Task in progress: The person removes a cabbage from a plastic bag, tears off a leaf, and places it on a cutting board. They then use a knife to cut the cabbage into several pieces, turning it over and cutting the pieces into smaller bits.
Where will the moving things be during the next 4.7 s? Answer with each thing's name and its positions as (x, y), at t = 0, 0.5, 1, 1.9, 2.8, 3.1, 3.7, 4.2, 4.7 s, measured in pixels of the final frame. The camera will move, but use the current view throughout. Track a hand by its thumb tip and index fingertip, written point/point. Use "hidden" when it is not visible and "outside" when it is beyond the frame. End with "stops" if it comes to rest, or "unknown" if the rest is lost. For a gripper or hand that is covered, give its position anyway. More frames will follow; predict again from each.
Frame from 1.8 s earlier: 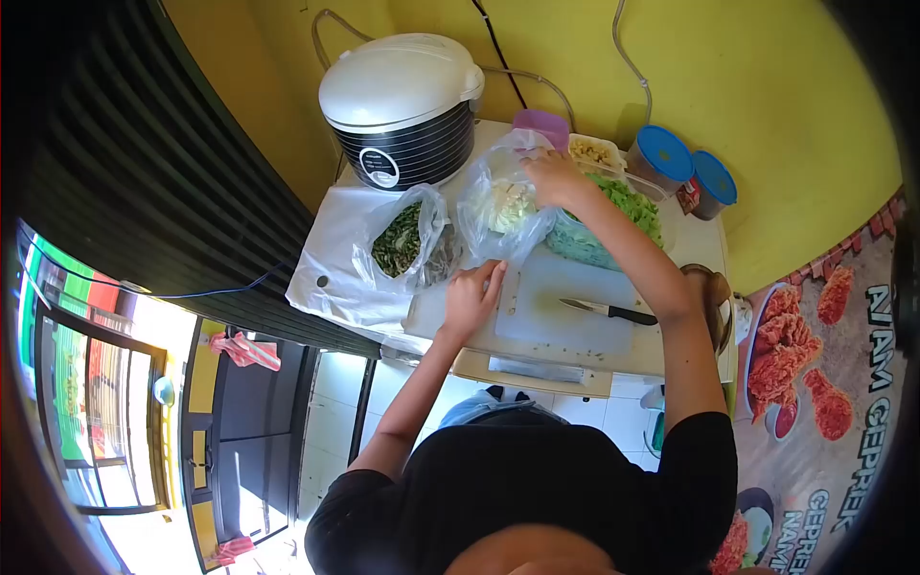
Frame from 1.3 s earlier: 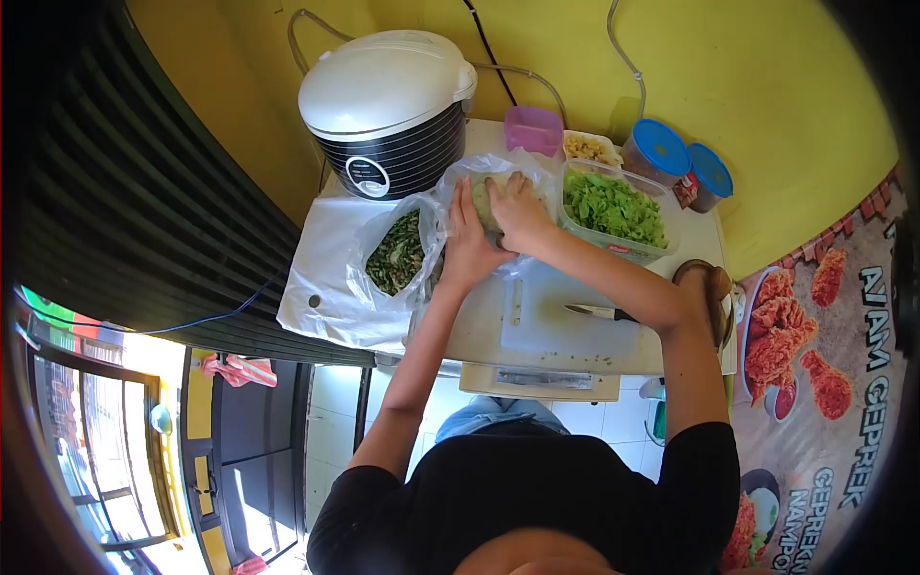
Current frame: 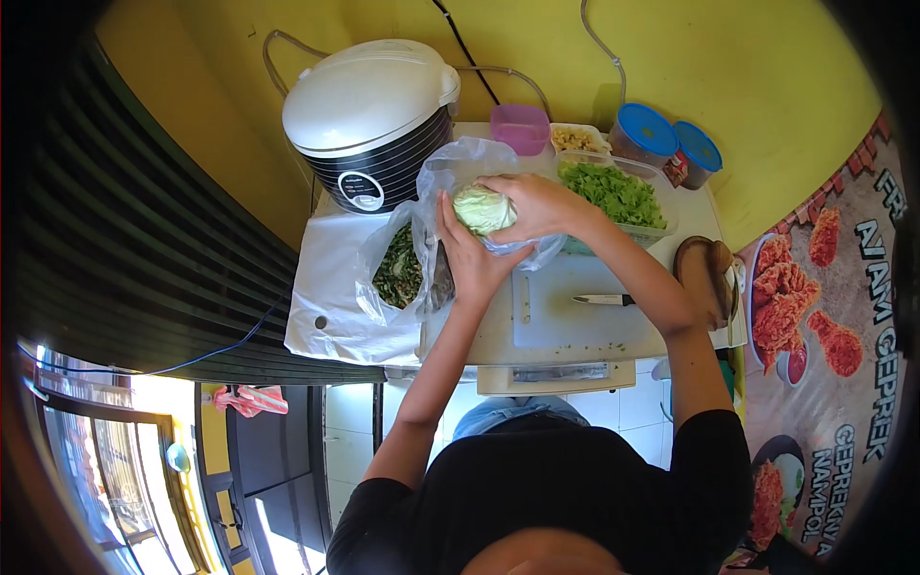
pale green cabbage: (486, 208) (493, 195) (500, 195) (519, 183) (513, 199) (511, 205) (540, 196) (560, 156) (639, 210)
clear plastic bag: (486, 198) (496, 192) (536, 162) (538, 214) (569, 224) (561, 229) (567, 245) (616, 288) (554, 254)
left hand: (528, 245)/(442, 197) (512, 236)/(443, 192) (467, 198)/(436, 182) (453, 224)/(448, 230) (456, 192)/(455, 187) (440, 209)/(452, 197) (456, 232)/(456, 224) (584, 286)/(539, 244) (519, 256)/(497, 199)
right hand: (497, 238)/(481, 185) (502, 224)/(489, 166) (509, 228)/(497, 165) (530, 206)/(519, 155) (521, 224)/(511, 174) (515, 232)/(510, 171) (555, 202)/(536, 155) (580, 159)/(575, 125) (654, 226)/(653, 176)

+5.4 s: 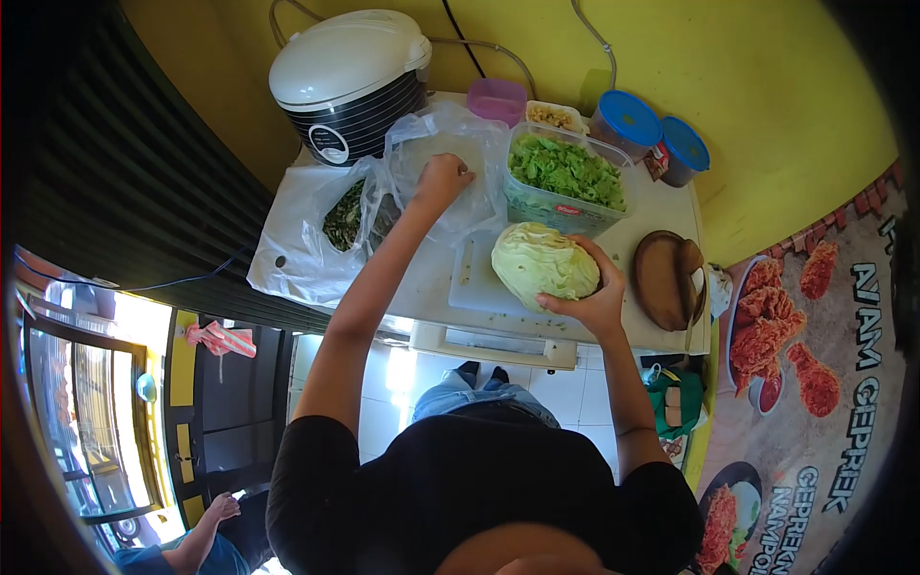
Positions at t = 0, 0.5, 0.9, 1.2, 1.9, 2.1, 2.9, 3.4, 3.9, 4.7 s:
pale green cabbage: (545, 267) (480, 275) (437, 249) stops
small green leaf: hidden (460, 143) (453, 156) (465, 188) (505, 217) (514, 225) (528, 246) (526, 238) (531, 237) (527, 281)
left hand: (468, 176)/(464, 169) (445, 140)/(443, 139) (434, 151)/(436, 138) (451, 189)/(450, 161) (491, 221)/(496, 190) (500, 224)/(501, 190) (519, 242)/(515, 209) (515, 238)/(517, 213) (520, 238)/(524, 217) (518, 282)/(514, 251)
right hand: (540, 298)/(567, 238) (487, 310)/(487, 259) (448, 277)/(423, 258) (438, 300)/(416, 272) (505, 233)/(508, 213) (522, 227)/(519, 215) (558, 233)/(545, 217) (597, 164)/(586, 135) (599, 189)/(594, 169) (574, 305)/(581, 290)

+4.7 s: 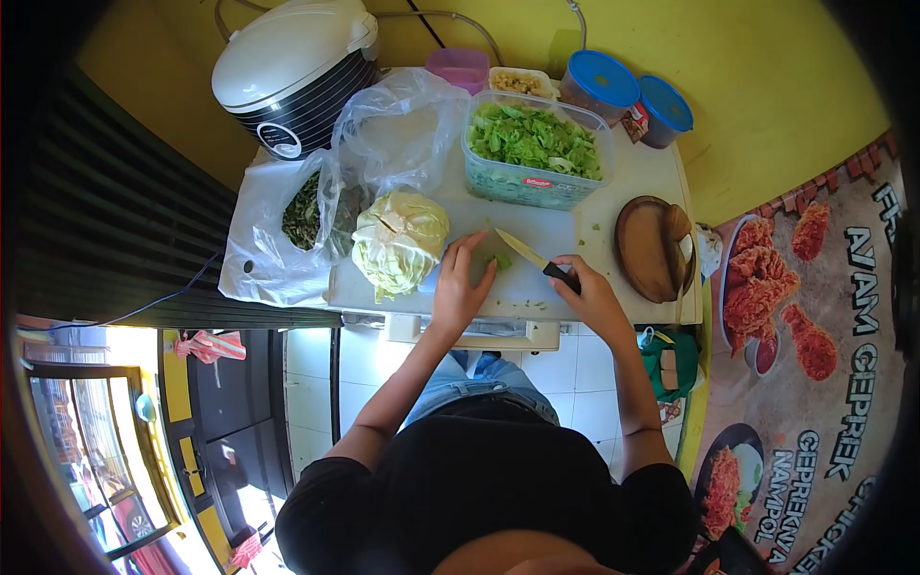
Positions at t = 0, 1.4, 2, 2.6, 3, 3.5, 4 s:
pale green cabbage: (400, 243) (400, 243) (400, 243) (400, 243) (404, 239) (405, 240) (449, 252)
black-handled knife: (545, 266) (530, 298) (565, 259) (571, 248) (549, 239) (535, 241) (558, 253)
left hand: (490, 264)/(482, 231) (488, 265)/(480, 233) (514, 271)/(510, 246) (556, 156)/(568, 143) (410, 234)/(389, 204) (419, 278)/(393, 229) (454, 295)/(441, 252)
right hand: (552, 284)/(559, 267) (537, 321)/(529, 286) (568, 279)/(566, 242) (575, 270)/(571, 243) (558, 262)/(553, 238) (546, 264)/(542, 240) (565, 275)/(562, 250)

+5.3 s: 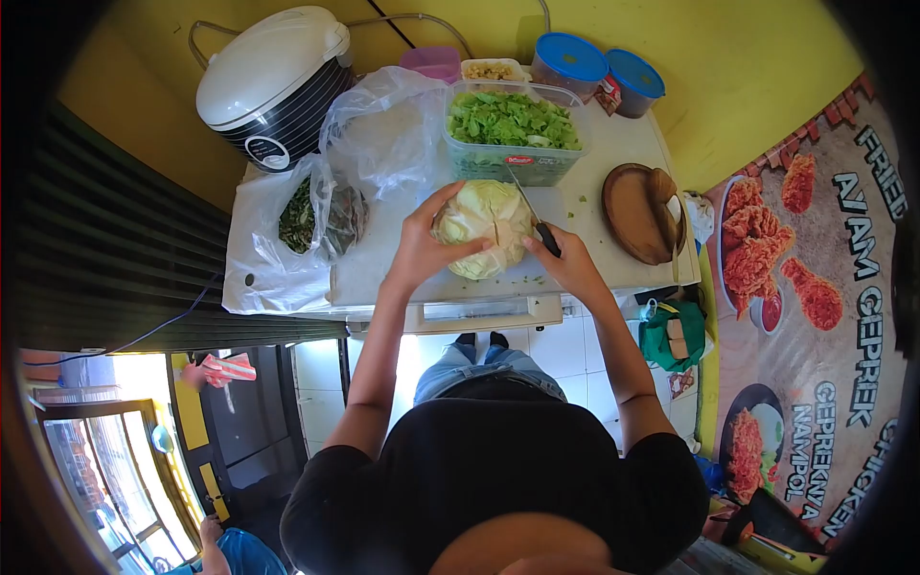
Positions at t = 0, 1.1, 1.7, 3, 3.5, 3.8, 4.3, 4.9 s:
pale green cabbage: (484, 229) (497, 225) (480, 225) hidden (462, 218) stops
black-handled knife: (536, 221) (547, 240) (538, 223) (504, 247) stops
left hand: (487, 244)/(464, 185) (488, 272)/(490, 185) (489, 266)/(427, 209) unknown
right hand: (526, 241)/(527, 222) (536, 257)/(539, 258) (511, 247)/(523, 249) (521, 273)/(505, 244) (521, 265)/(520, 261) (513, 264)/(531, 278) (504, 267)/(523, 279) (506, 261)/(525, 276)

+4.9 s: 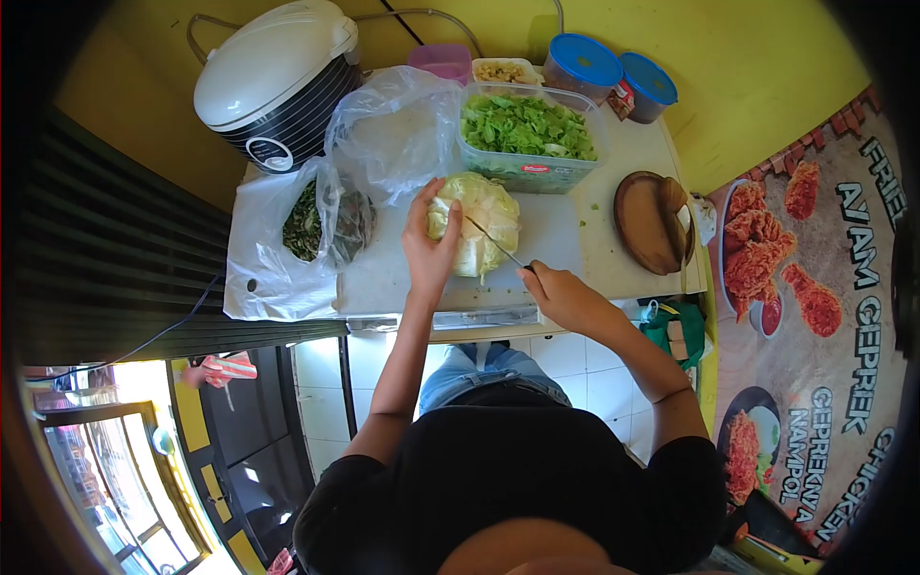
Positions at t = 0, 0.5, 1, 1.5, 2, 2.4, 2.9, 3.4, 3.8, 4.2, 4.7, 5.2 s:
pale green cabbage: (473, 224) (473, 224) (472, 224) (481, 234) (477, 235) (475, 233) (476, 226) (477, 227) (479, 231) (491, 239) stops
black-handled knife: (520, 264) (518, 271) (516, 267) (529, 253) (521, 256) (520, 249) (517, 215) (516, 226) (521, 238) (517, 221) (514, 226) (520, 237)
left hand: (455, 207)/(441, 184) (459, 209)/(442, 185) (453, 206)/(439, 185) (467, 226)/(450, 203) (496, 270)/(480, 248) (499, 268)/(480, 242) (492, 255)/(469, 229) (494, 257)/(473, 235) (497, 264)/(477, 242) (501, 260)/(472, 226) (503, 263)/(472, 234) (502, 261)/(473, 238)
right hand: (520, 273)/(537, 287) (516, 280)/(527, 289) (520, 276)/(524, 284) (540, 258)/(549, 277) (527, 264)/(549, 282) (527, 253)/(545, 269) (529, 218)/(554, 227) (524, 230)/(549, 243) (535, 244)/(557, 262) (531, 213)/(544, 219) (526, 230)/(538, 234) (538, 240)/(540, 239)

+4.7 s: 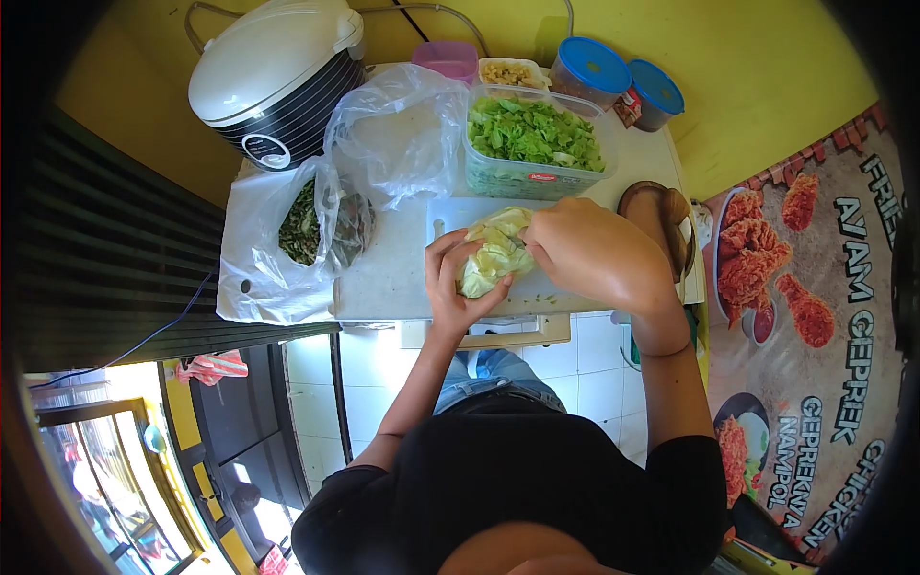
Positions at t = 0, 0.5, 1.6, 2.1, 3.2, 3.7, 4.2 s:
pale green cabbage: (497, 252) (496, 252) (462, 214) (481, 227) (501, 257) (497, 248) (495, 239)
black-handled knife: (523, 240) (528, 252) (467, 178) (496, 204) (555, 262) (539, 246) (523, 232)
left hand: (506, 274)/(477, 244) (506, 272)/(478, 248) (456, 201)/(429, 195) (484, 231)/(445, 218) (518, 279)/(483, 270) (510, 266)/(473, 257) (503, 245)/(465, 239)
right hand: (536, 246)/(547, 250) (548, 256)/(548, 254) (480, 184)/(483, 183) (514, 206)/(514, 204) (583, 250)/(599, 251) (561, 265)/(557, 253) (543, 243)/(547, 234)

